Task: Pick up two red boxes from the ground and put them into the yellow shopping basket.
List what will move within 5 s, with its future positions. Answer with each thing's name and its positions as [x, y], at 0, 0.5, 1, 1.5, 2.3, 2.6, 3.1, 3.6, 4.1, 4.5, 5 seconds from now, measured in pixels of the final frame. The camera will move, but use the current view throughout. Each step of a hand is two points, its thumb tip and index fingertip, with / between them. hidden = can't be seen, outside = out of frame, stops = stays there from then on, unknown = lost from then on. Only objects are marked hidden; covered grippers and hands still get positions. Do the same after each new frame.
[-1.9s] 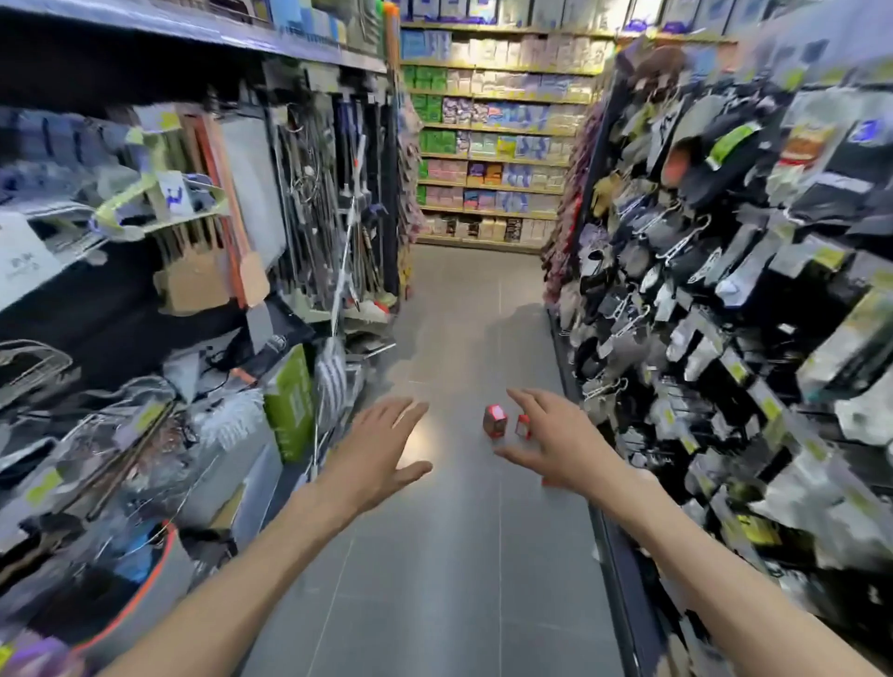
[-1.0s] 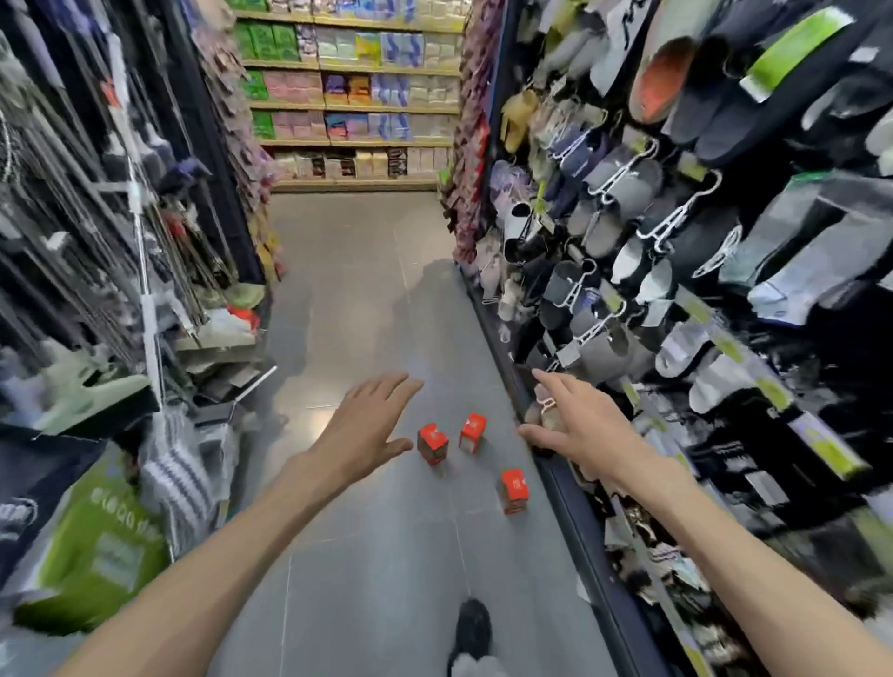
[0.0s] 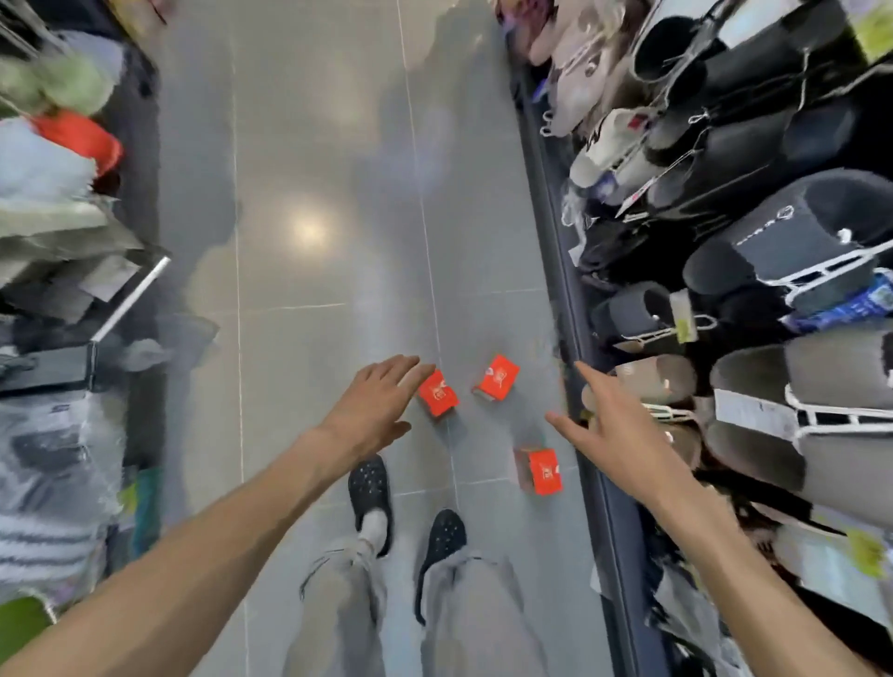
small red carton box: [437, 395] [437, 395] [440, 400] [402, 376] [363, 272] [187, 215] outside hidden hidden hidden hidden
small red carton box: [497, 378] [497, 378] [497, 378] [497, 375] [494, 257] [460, 119] outside hidden hidden hidden hidden
left hand: [402, 431]/[426, 366] [414, 407]/[444, 368] [422, 393]/[445, 378] [399, 390]/[404, 355] [366, 300]/[351, 241] [198, 267]/[142, 162] unknown
right hand: [548, 415]/[576, 359] [480, 372]/[500, 350] [487, 396]/[511, 377] [477, 370]/[517, 374] [484, 267]/[507, 233] [459, 140]/[475, 57] unknown

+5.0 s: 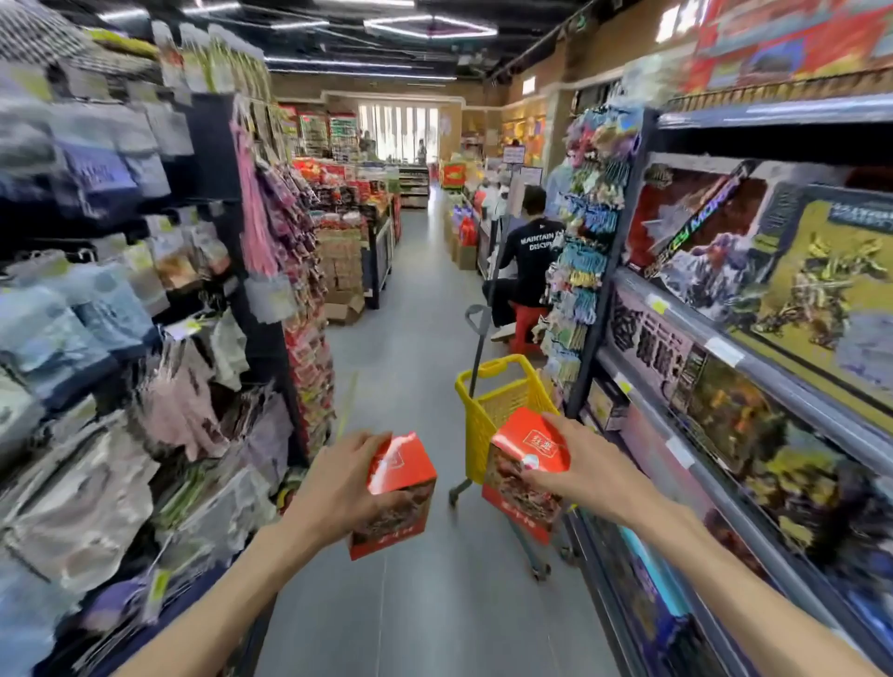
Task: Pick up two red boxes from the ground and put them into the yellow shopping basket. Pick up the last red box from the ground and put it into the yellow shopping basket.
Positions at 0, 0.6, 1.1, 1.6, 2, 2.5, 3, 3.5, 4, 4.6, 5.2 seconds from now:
small red carton box: [396, 493] [464, 327] [533, 319] [545, 371] [538, 396] [536, 394] [535, 392] [537, 382] [537, 382] hidden hidden
small red carton box: [526, 470] [540, 368] [582, 372] [578, 432] [569, 464] [560, 465] [545, 459] [544, 466] [544, 466] hidden hidden
left hand: [415, 496]/[391, 436] [477, 337]/[472, 319] [538, 337]/[539, 326] [535, 390]/[545, 376] [524, 411]/[541, 399] [521, 403]/[540, 393] [521, 404]/[539, 392] [537, 398]/[549, 385] [583, 366]/[603, 365] [677, 473]/[758, 517] unknown
right hand: [523, 473]/[538, 414] [523, 338]/[543, 313] [566, 335]/[587, 320] [567, 376]/[590, 372] [556, 409]/[580, 400] [547, 407]/[568, 399] [539, 413]/[555, 402] [545, 408]/[564, 400] [596, 381]/[625, 381] [642, 494]/[746, 593] unknown

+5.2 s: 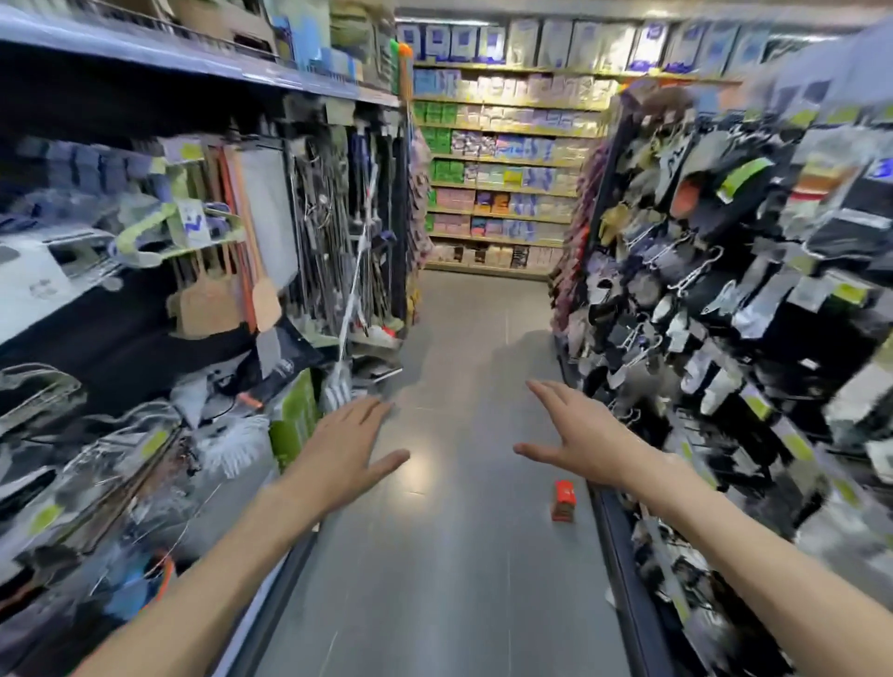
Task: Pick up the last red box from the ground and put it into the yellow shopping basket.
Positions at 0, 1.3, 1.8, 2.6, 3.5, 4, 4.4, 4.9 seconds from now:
small red carton box: [564, 500] [564, 500] [564, 500] [560, 496] [550, 345] [497, 255] [445, 238] [390, 282]
left hand: [410, 449]/[390, 397] [524, 297]/[524, 293] [540, 327]/[543, 326] [528, 438]/[531, 434] [514, 329]/[511, 326] [467, 257]/[458, 251] [429, 254]/[411, 248] [404, 297]/[375, 297]
right hand: [515, 443]/[530, 377] [560, 311]/[577, 297] [565, 343]/[582, 339] [548, 483]/[573, 481] [541, 332]/[558, 331] [498, 254]/[500, 242] [453, 234]/[438, 226] [411, 276]/[377, 260]

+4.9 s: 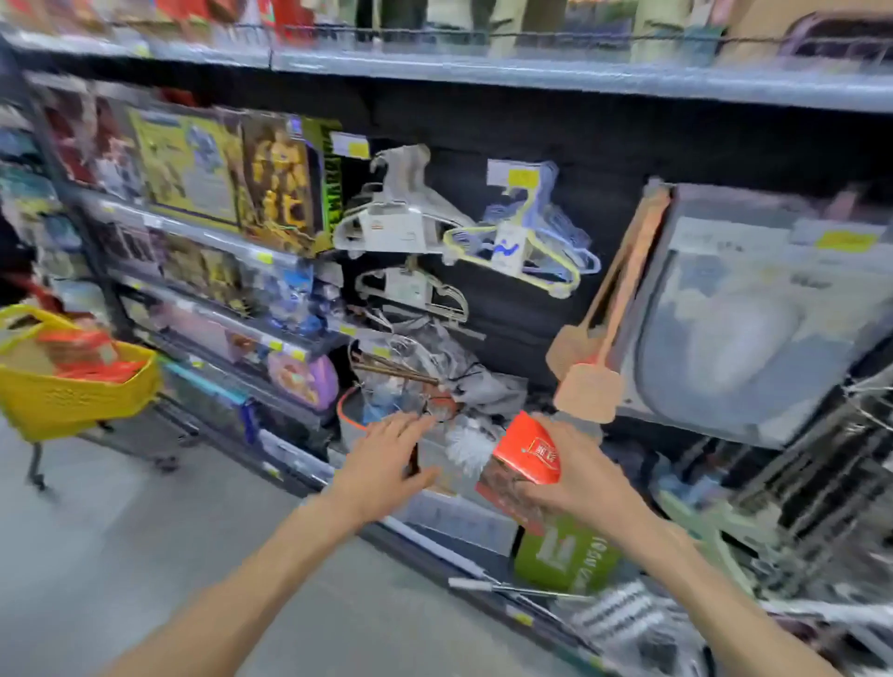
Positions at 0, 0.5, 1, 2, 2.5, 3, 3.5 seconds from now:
small red carton box: [520, 466] [169, 379] [48, 318] outside [43, 269] [95, 322] [101, 341]
left hand: [439, 467]/[430, 418] [76, 417]/[61, 384] outside outside outside [39, 318]/[47, 310] [44, 339]/[50, 332]
right hand: [513, 488]/[528, 415] [142, 388]/[165, 329] [31, 315]/[32, 276] outside [24, 267]/[49, 252] [77, 322]/[102, 310] [88, 346]/[105, 328]

